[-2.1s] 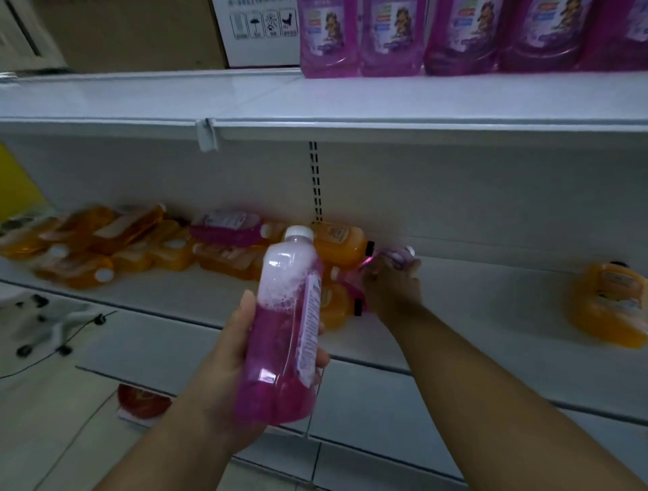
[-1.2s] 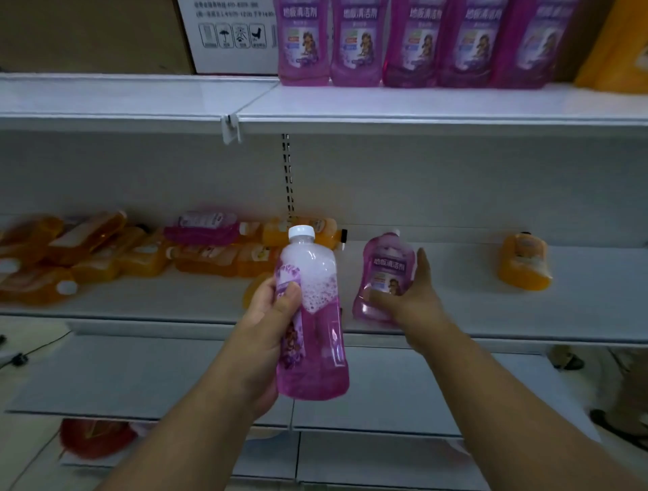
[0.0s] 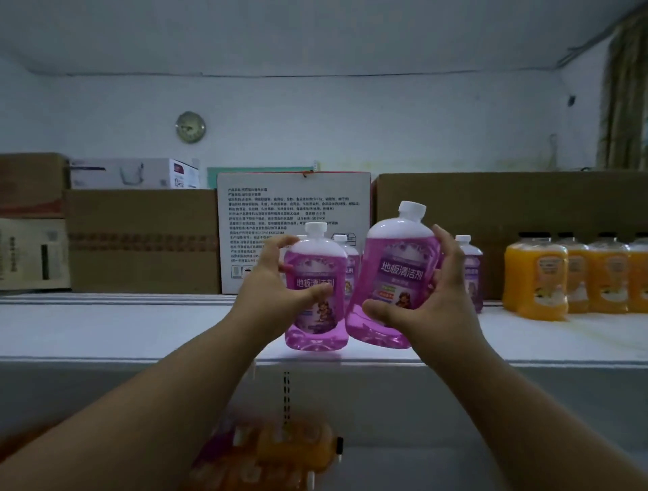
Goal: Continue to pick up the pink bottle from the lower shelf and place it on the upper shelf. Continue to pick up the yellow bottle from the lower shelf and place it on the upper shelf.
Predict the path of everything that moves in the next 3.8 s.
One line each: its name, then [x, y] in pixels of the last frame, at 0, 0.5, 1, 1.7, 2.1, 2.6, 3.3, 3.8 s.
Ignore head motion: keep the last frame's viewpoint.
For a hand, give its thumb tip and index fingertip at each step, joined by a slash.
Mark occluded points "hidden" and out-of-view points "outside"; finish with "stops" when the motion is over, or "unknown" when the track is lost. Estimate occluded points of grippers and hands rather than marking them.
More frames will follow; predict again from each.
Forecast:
pink bottle with white cap: [317, 291] [318, 292] [303, 282] stops
pink bottle with white cap: [395, 277] [372, 292] [362, 288] [356, 284] [346, 277] stops
left hand: [331, 289]/[302, 241] [322, 299]/[314, 237] [308, 285]/[306, 239] [317, 285]/[309, 262] [334, 332]/[323, 322] [330, 330]/[320, 319] outside outside/[299, 473]
right hand: [367, 310]/[426, 226] [347, 319]/[383, 247] [343, 309]/[370, 247] [340, 308]/[363, 246] [334, 296]/[358, 243] [337, 286]/[365, 242] [325, 455]/[333, 403] [314, 479]/[329, 443]

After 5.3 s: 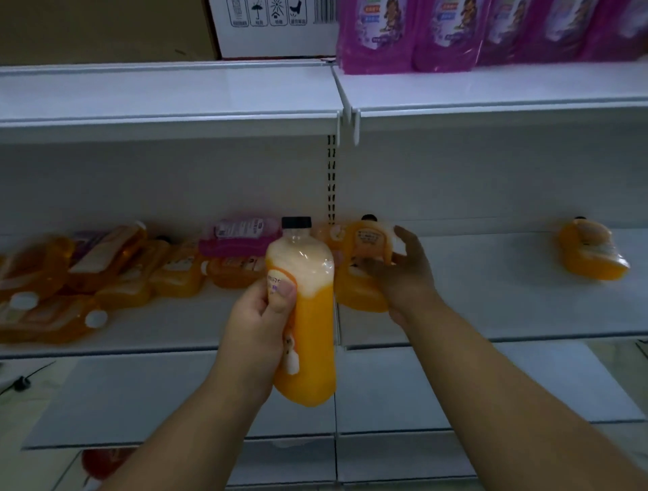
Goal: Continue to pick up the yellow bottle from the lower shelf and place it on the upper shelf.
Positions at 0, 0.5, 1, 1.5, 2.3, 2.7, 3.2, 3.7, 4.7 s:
orange-yellow bottle with black cap: [302, 314] [424, 321] outside outside outside outside outside outside outside
orange-yellow bottle with black cap: [364, 263] [629, 334] hidden hidden outside outside outside outside outside
left hand: [292, 279]/[308, 281] [455, 312]/[404, 265] outside outside outside outside outside outside outside
right hand: [356, 258]/[386, 228] outside/[557, 295] unknown

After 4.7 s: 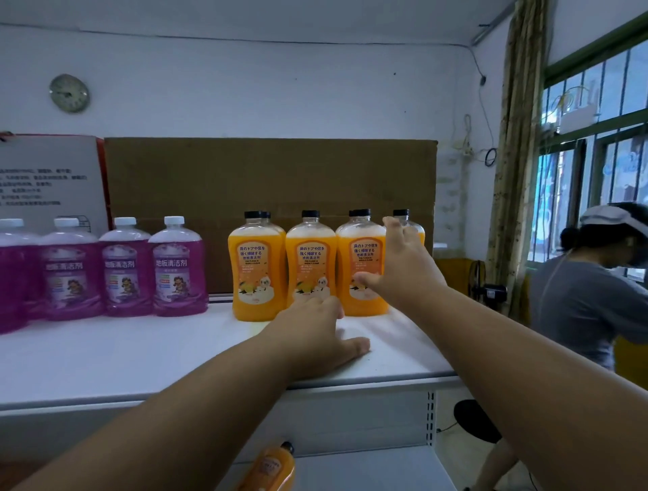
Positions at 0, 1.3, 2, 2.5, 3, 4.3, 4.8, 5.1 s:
orange-yellow bottle with black cap: [269, 470] [275, 473] outside outside outside outside [218, 335] [380, 288]
clear amber bottle with white cap: outside outside outside outside outside hidden outside [459, 302]
left hand: [372, 338]/[348, 315] outside/[245, 467] outside outside outside unknown
right hand: [352, 273]/[384, 215] outside/[297, 460] outside outside outside unknown

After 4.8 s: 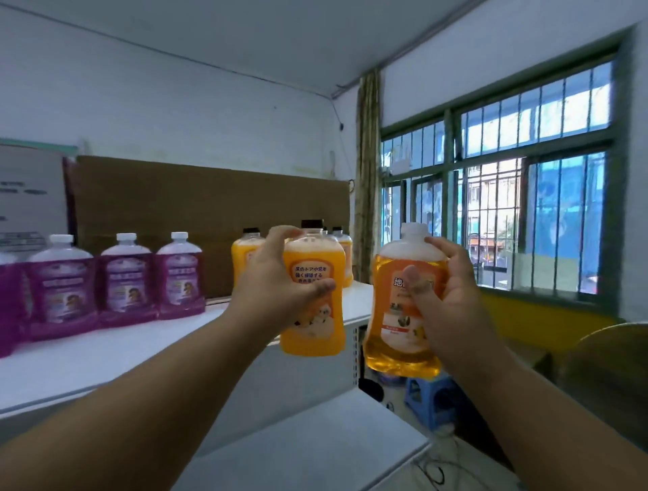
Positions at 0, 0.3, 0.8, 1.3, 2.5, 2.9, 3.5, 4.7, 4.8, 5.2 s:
orange-yellow bottle with black cap: [312, 291] [359, 264] [372, 262] [369, 259] hidden hidden hidden hidden hidden hidden
clear amber bottle with white cap: [407, 304] [425, 253] [422, 255] [408, 260] [379, 251] [230, 267] hidden hidden hidden hidden
left hand: [336, 280]/[306, 230] [373, 255]/[348, 221] [385, 260]/[358, 223] [377, 258]/[371, 227] [367, 279]/[360, 255] [249, 312]/[197, 285] unknown
right hand: [410, 266]/[422, 237] [425, 225]/[439, 205] [425, 236]/[430, 220] [411, 242]/[417, 227] [380, 237]/[388, 216] [228, 243]/[248, 206] unknown

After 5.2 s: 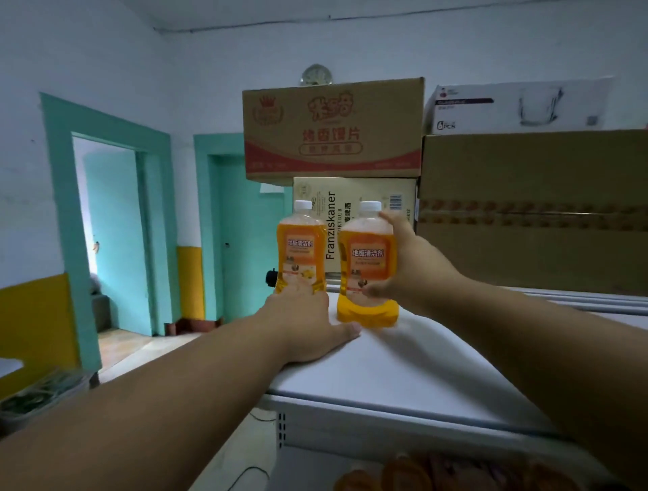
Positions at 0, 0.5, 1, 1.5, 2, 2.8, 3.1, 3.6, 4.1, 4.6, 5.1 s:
clear amber bottle with white cap: [368, 266] [357, 258] [354, 258] [351, 268] stops
clear amber bottle with white cap: [356, 481] [356, 481] [356, 481] [356, 481] [356, 481] outside outside outside outside outside [436, 278]
clear amber bottle with white cap: [405, 474] [405, 474] [405, 474] [405, 474] [405, 474] [405, 474] outside outside outside outside [564, 283]
left hand: [360, 325]/[326, 304] [357, 327]/[327, 309] [358, 327]/[327, 307] [429, 396]/[402, 349] outside outside outside outside outside unknown
right hand: [357, 294]/[373, 213] [349, 280]/[366, 209] [345, 278]/[367, 206] [401, 292]/[431, 211] outside outside/[424, 485] outside outside unknown

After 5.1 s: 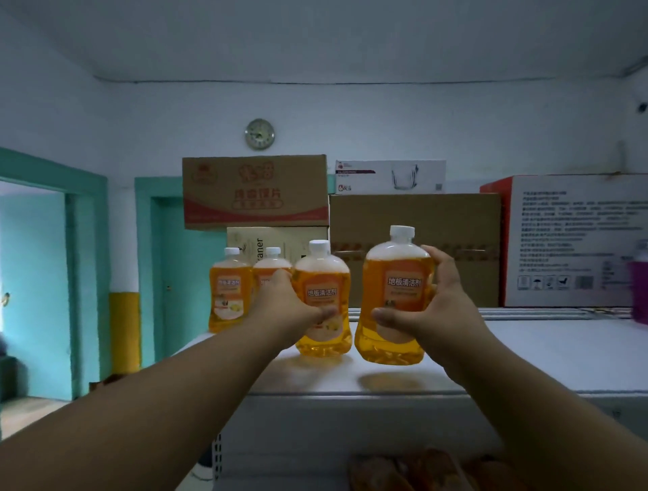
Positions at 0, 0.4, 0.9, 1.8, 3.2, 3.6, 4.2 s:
clear amber bottle with white cap: [322, 301] [317, 307] [322, 293] [315, 290] stops
clear amber bottle with white cap: [396, 298] [368, 312] [363, 307] [365, 292] [355, 289] stops
left hand: [339, 309]/[305, 283] [331, 316]/[322, 244] [331, 303]/[332, 252] [348, 341]/[339, 323] outside outside outside/[401, 474]
right hand: [371, 318]/[416, 245] [347, 330]/[386, 263] [345, 324]/[374, 262] [354, 308]/[377, 254] [511, 483]/[508, 408] outside outside/[462, 465]

